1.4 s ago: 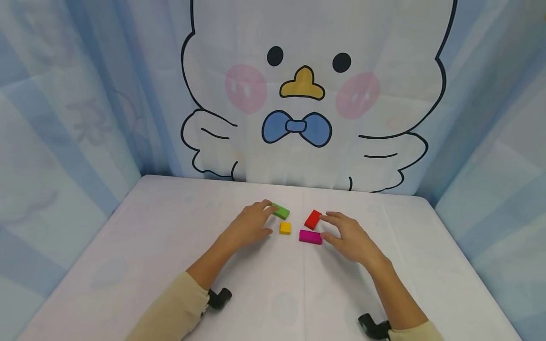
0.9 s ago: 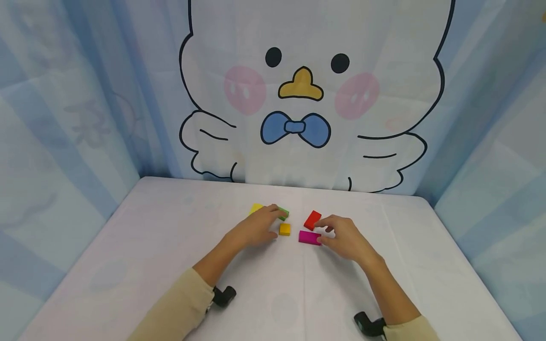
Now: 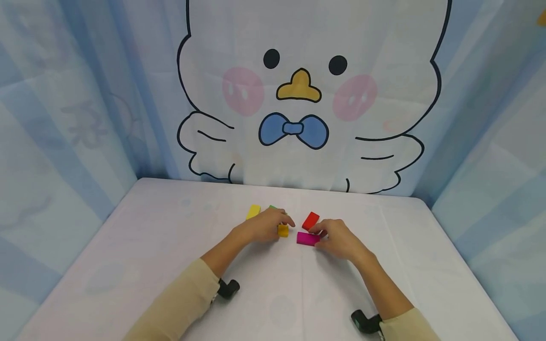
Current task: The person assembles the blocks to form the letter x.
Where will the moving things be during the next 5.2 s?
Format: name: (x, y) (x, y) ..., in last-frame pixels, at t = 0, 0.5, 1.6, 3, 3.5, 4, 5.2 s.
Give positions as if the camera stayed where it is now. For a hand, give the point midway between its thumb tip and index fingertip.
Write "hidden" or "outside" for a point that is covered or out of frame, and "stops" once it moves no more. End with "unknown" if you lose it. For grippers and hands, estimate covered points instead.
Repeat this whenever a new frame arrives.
small yellow square block: (283, 231) (282, 231) (285, 236) (289, 250) stops
left hand: (288, 232) (288, 231) (289, 238) (294, 253) (294, 253) (287, 254) (283, 272)

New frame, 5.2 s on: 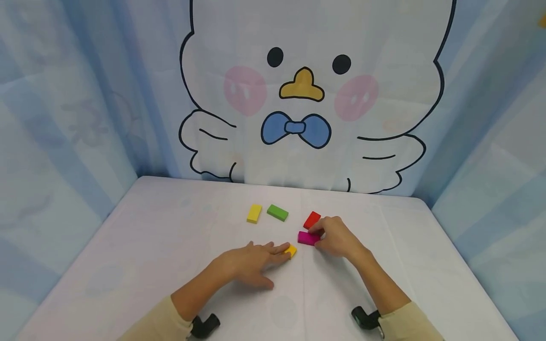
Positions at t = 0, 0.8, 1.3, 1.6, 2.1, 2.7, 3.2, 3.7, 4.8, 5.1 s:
magenta rectangular block: (309, 239) (313, 247) (315, 254) (312, 259) (310, 261) (311, 264) (311, 264) (307, 263) stops
right hand: (314, 238) (317, 246) (318, 256) (316, 259) (314, 263) (313, 262) (312, 263) (307, 262) stops

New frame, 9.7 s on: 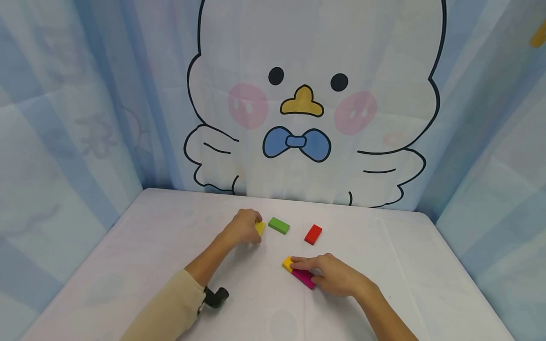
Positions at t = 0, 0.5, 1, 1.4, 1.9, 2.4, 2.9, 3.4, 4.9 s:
yellow rectangular block: (259, 228) (261, 239) (266, 249) (268, 258) (271, 266) (275, 271) (279, 272) (278, 275) (281, 278)
left hand: (263, 230) (266, 241) (270, 251) (273, 259) (277, 268) (281, 272) (284, 274) stops

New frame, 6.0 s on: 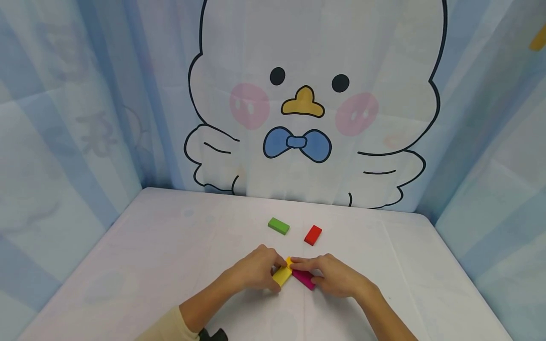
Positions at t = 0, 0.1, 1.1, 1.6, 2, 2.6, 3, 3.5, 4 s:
right hand: (301, 272) (301, 272) (302, 272) (302, 272) (303, 271) (310, 258) (314, 249) (316, 236) (315, 231)

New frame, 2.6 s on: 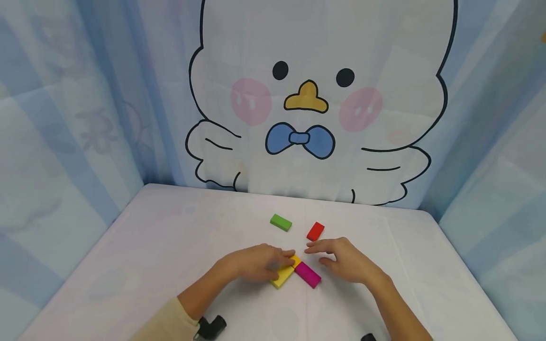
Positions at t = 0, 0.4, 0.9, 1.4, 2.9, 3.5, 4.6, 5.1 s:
red rectangular block: (316, 231) (316, 231) (316, 231) (316, 231) (315, 234) (315, 237) (311, 247) (307, 250)
right hand: (313, 256) (317, 246) (319, 233) (317, 229) (313, 233) (313, 236) (308, 245) (305, 249)

